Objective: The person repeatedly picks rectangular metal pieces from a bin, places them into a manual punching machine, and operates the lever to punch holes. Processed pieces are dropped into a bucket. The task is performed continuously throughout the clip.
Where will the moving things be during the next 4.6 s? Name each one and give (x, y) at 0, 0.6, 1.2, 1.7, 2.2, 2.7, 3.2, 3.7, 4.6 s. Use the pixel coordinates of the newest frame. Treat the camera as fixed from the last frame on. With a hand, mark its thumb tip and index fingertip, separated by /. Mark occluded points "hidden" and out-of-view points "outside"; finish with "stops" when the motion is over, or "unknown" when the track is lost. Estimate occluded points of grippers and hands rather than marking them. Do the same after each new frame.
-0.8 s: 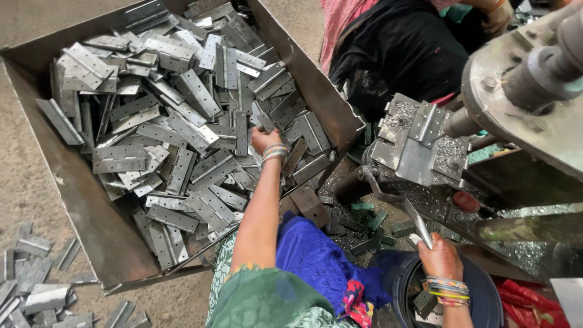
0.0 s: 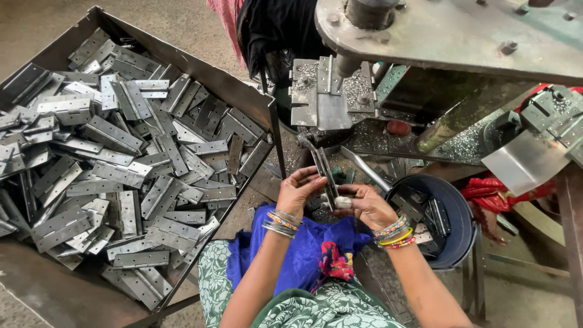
steel hinge with holes: (325, 177) (330, 117) (332, 103) (329, 93) (330, 84) (329, 79) (328, 75) (347, 124) (263, 149)
metal machine lever: (363, 168) (359, 178) (355, 184) (362, 171) (363, 171) (360, 176) (353, 180) (368, 166) hidden
left hand: (319, 180)/(317, 170) (333, 142)/(326, 120) (331, 126)/(326, 108) (334, 115)/(327, 98) (336, 111)/(329, 92) (338, 107)/(328, 90) (339, 96)/(327, 76) (347, 146)/(351, 140) (263, 150)/(265, 147)
right hand: (346, 200)/(333, 190) (348, 145)/(348, 146) (362, 199)/(368, 199) (377, 196)/(380, 197) (380, 200)/(382, 197) (370, 199)/(373, 200) (358, 203)/(363, 199) (374, 185)/(384, 172) (338, 126)/(348, 105)

